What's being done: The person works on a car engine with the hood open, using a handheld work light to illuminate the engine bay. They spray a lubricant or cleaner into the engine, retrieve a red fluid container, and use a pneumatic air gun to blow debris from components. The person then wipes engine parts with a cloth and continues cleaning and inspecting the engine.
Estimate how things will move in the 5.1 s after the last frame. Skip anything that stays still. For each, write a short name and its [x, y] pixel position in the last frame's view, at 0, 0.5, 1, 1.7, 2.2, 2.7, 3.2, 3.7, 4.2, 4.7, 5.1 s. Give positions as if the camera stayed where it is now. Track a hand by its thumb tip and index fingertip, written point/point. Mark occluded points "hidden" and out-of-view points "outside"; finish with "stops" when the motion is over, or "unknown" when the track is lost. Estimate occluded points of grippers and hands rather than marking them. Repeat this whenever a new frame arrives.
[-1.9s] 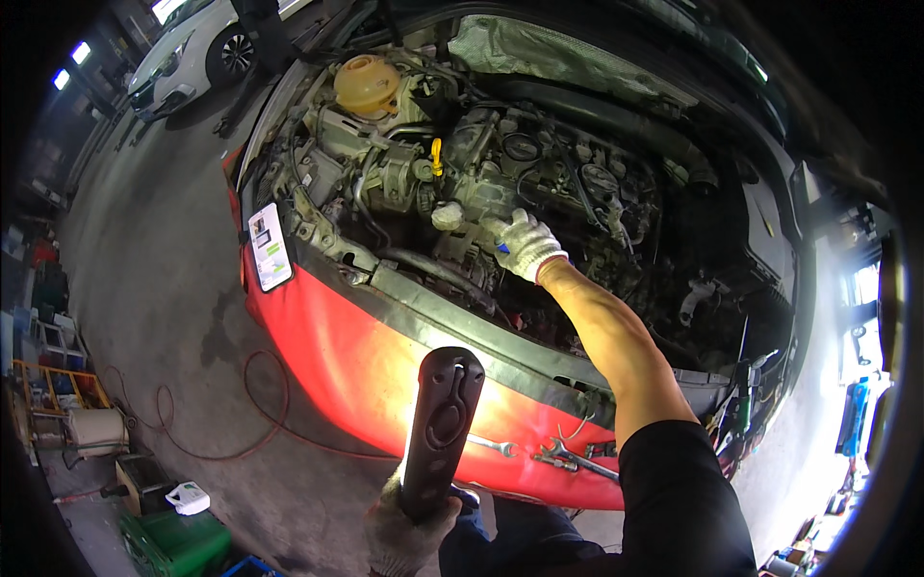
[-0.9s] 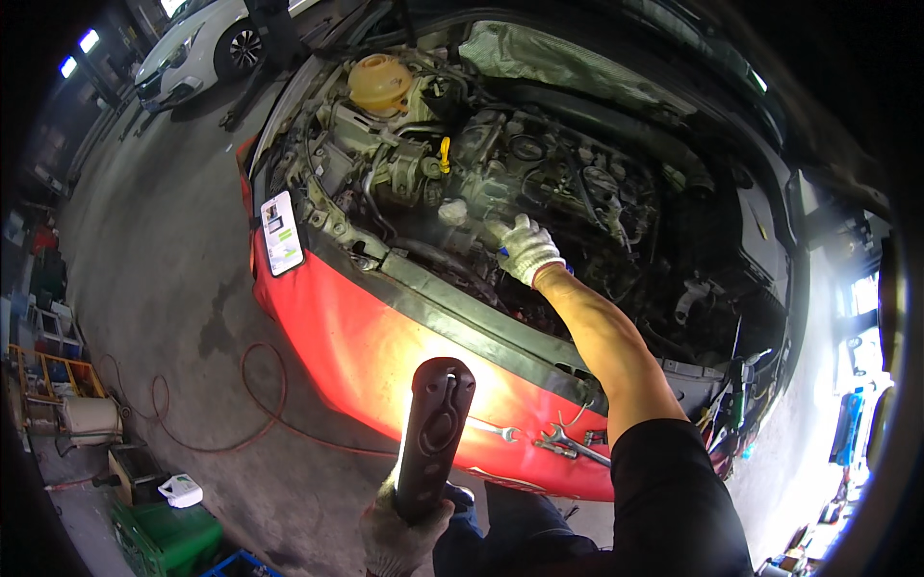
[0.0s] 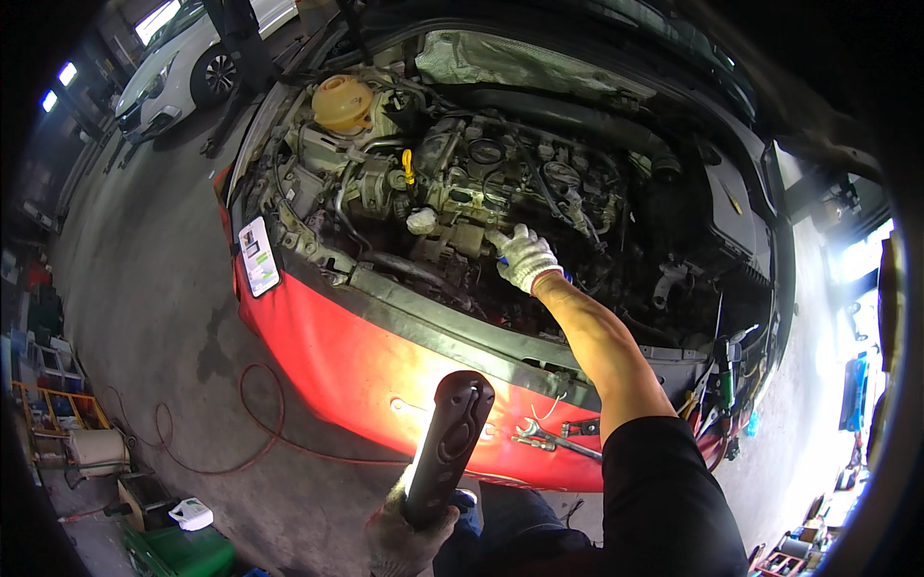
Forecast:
black handheld work light: [448, 447] [449, 454] [445, 463] [448, 463] [497, 460] [384, 433] [400, 435] [497, 448] [496, 445] [491, 450] [502, 450]
blue aerosol spray can: [517, 263] [515, 266] [516, 268] [517, 265] [521, 266] [521, 264] [517, 271] [551, 272] [552, 274] [550, 278] [559, 276]
left hand: [455, 516]/[425, 488] [456, 519]/[427, 487] [453, 526]/[420, 495] [456, 526]/[426, 500] [483, 528]/[453, 494] [439, 527]/[406, 510] [442, 525]/[414, 509] [497, 528]/[466, 501] [497, 522]/[468, 495] [493, 526]/[463, 499] [502, 526]/[476, 497]
right hand: [505, 266]/[492, 233] [503, 268]/[489, 234] [502, 273]/[488, 241] [504, 268]/[491, 235] [510, 270]/[501, 234] [509, 271]/[501, 234] [507, 278]/[498, 243] [539, 277]/[529, 242] [537, 277]/[525, 241] [535, 280]/[521, 243] [543, 278]/[535, 243]

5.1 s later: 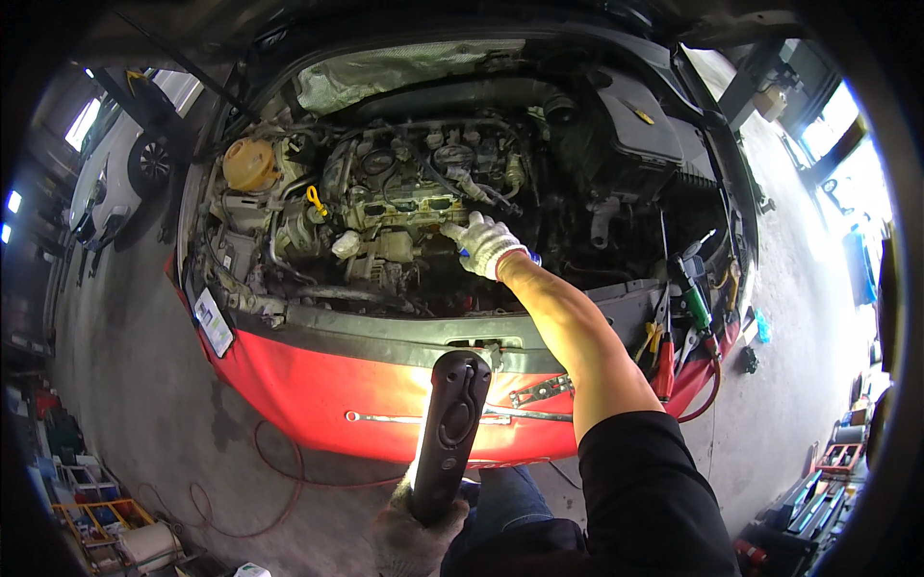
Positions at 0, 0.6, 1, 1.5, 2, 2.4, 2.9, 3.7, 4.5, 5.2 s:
black handheld work light: [448, 436] [455, 437] [479, 435] [429, 432] [474, 436] [444, 433] [429, 439] [440, 438] [434, 441] [433, 437]
blue aerosol spray can: [481, 252] [488, 254] [505, 255] stops
left hand: [466, 509]/[435, 485] [474, 504]/[443, 494] [494, 512]/[459, 476] [467, 508]/[430, 492] [497, 513]/[465, 502] [487, 510]/[450, 496] [479, 513]/[442, 501] [481, 510]/[442, 495] [476, 515]/[447, 508] [465, 512]/[430, 489]
right hand: [466, 260]/[448, 230] [478, 258]/[456, 229] [494, 258]/[475, 229] [498, 262]/[480, 230] [495, 262]/[479, 228] [495, 260]/[480, 227] [497, 260]/[475, 231] [491, 262]/[470, 234] [493, 266]/[475, 234] [493, 260]/[479, 231]

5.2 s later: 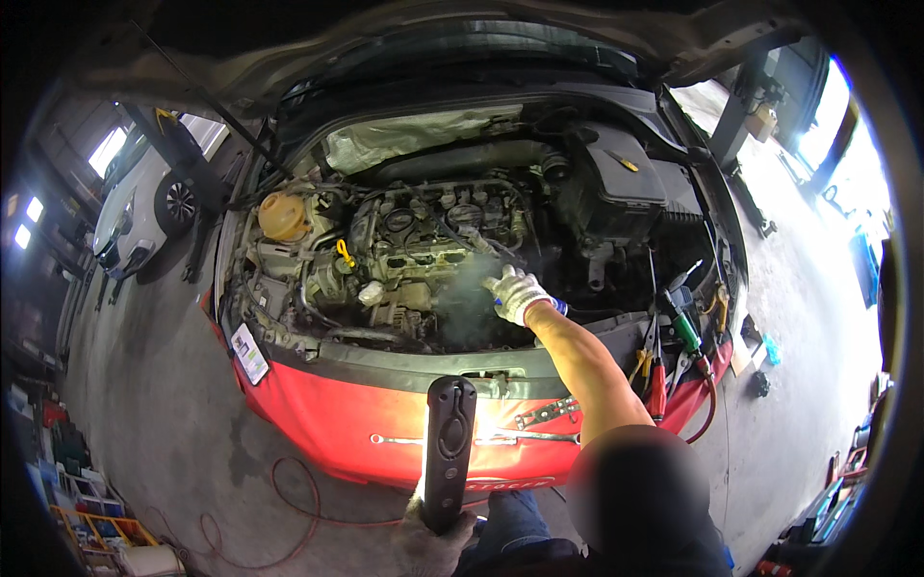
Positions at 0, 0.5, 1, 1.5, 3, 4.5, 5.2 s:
black handheld work light: [446, 452] [421, 449] [410, 445] [413, 447] [386, 447] stops
blue aerosol spray can: [514, 303] [502, 300] [490, 299] [485, 299] [455, 304] [432, 302] [448, 302]
left hand: [474, 517]/[443, 498] [462, 510]/[436, 506] [449, 505]/[411, 485] [453, 506]/[422, 493] [423, 500]/[401, 497] [422, 509]/[396, 499] [423, 504]/[392, 494]
right hand: [499, 306]/[487, 281] [480, 304]/[461, 286] [470, 297]/[445, 279] [460, 303]/[441, 282] [433, 308]/[421, 291] [411, 313]/[391, 291] [426, 307]/[407, 286]

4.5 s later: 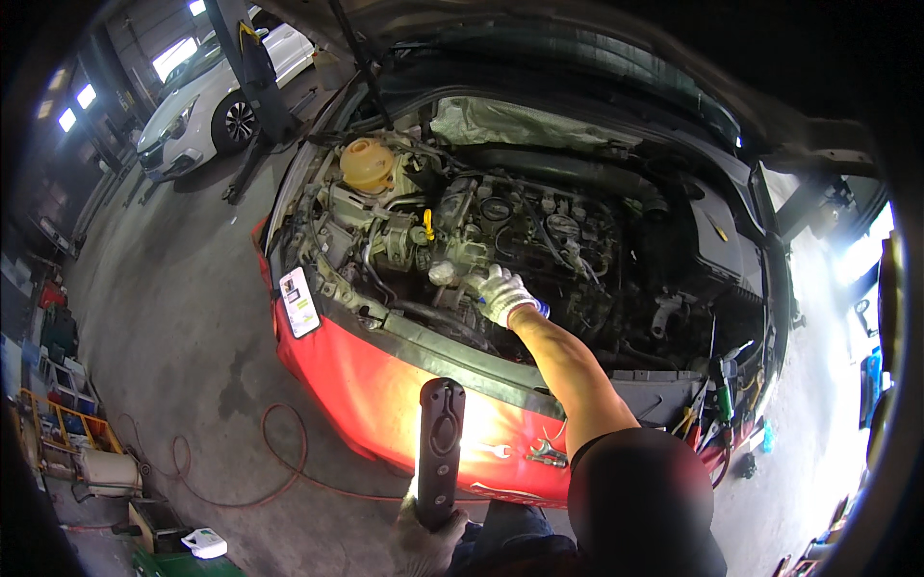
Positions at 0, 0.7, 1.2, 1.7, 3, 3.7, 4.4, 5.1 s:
black handheld work light: [439, 452] [439, 445] [442, 446] [461, 441] [520, 449] [481, 460] [525, 424] [481, 351]
blue aerosol spray can: [510, 301] [523, 305] [509, 306] [559, 319] [552, 330] [555, 328] [552, 339] [556, 345]
left hand: [465, 514]/[437, 498] [468, 508]/[434, 492] [471, 507]/[438, 490] [485, 504]/[456, 488] [519, 509]/[494, 497] [486, 524]/[455, 500] [518, 480]/[492, 469] [493, 408]/[465, 390]
right hand: [486, 306]/[470, 277] [500, 304]/[486, 276] [483, 311]/[468, 281] [542, 323]/[528, 294] [537, 336]/[521, 306] [549, 342]/[539, 303] [526, 318]/[532, 287] [549, 349]/[535, 323]

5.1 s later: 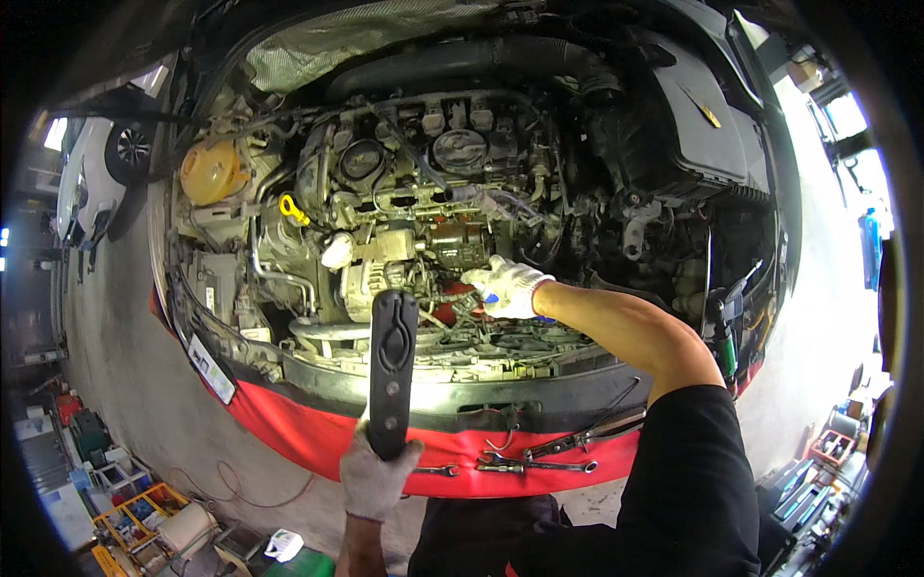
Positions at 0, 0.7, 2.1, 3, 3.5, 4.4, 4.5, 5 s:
black handheld work light: [390, 374] [366, 349] [379, 346] stops
blue aerosol spray can: [500, 299] [474, 292] [533, 281] [518, 289] [514, 288] [541, 290] [554, 285] [536, 282]
left hand: [418, 445]/[385, 424] [405, 413]/[381, 402] [408, 417]/[383, 397] unknown
right hand: [492, 307]/[467, 276] [457, 296]/[429, 273] [506, 272]/[498, 233] [494, 281]/[481, 245] [491, 279]/[480, 243] [517, 284]/[504, 243] [528, 274]/[522, 231] [512, 271]/[503, 232]

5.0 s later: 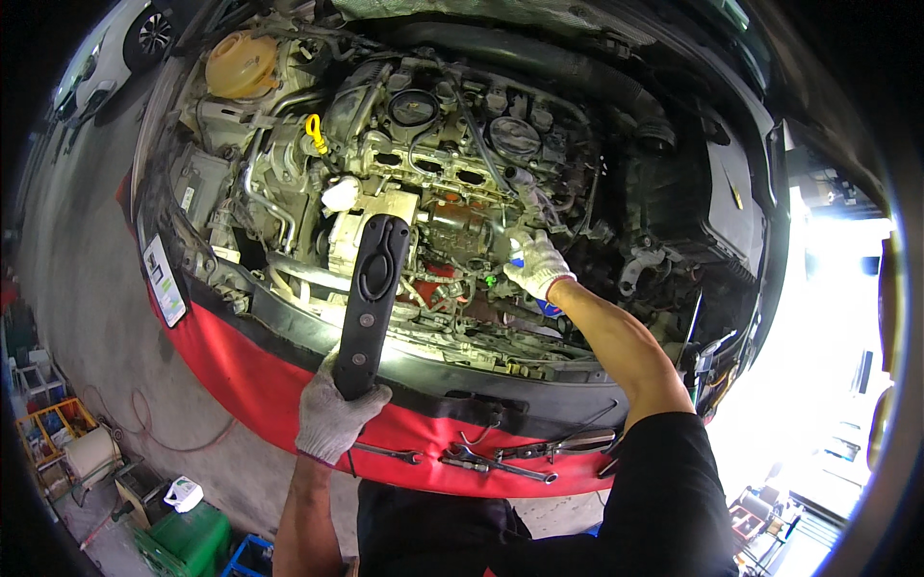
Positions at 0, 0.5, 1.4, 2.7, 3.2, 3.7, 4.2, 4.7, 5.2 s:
black handheld work light: [371, 306] [370, 306] [238, 325] [105, 261] [176, 59] [206, 55] [172, 94] hidden hidden
blue aerosol spray can: [537, 286] [539, 291] [542, 482] [90, 149] [90, 149] hidden hidden hidden hidden
white plastic container of red fluid: hidden hidden hidden hidden hidden hidden hidden [438, 418] [435, 338]
left hand: [387, 393]/[357, 359] [383, 392]/[353, 359] [284, 425]/[255, 404] [116, 324]/[114, 313] [182, 81]/[187, 84] [198, 98]/[191, 61] [159, 141]/[158, 101] [419, 534]/[436, 524] [436, 486]/[454, 477]
right hand: [509, 270]/[510, 230] [509, 276]/[506, 235] [537, 430]/[624, 340] [188, 74]/[230, 53] [284, 420]/[303, 412] [251, 486]/[267, 480] [358, 555]/[360, 551] [430, 450]/[431, 441] [429, 355]/[424, 352]

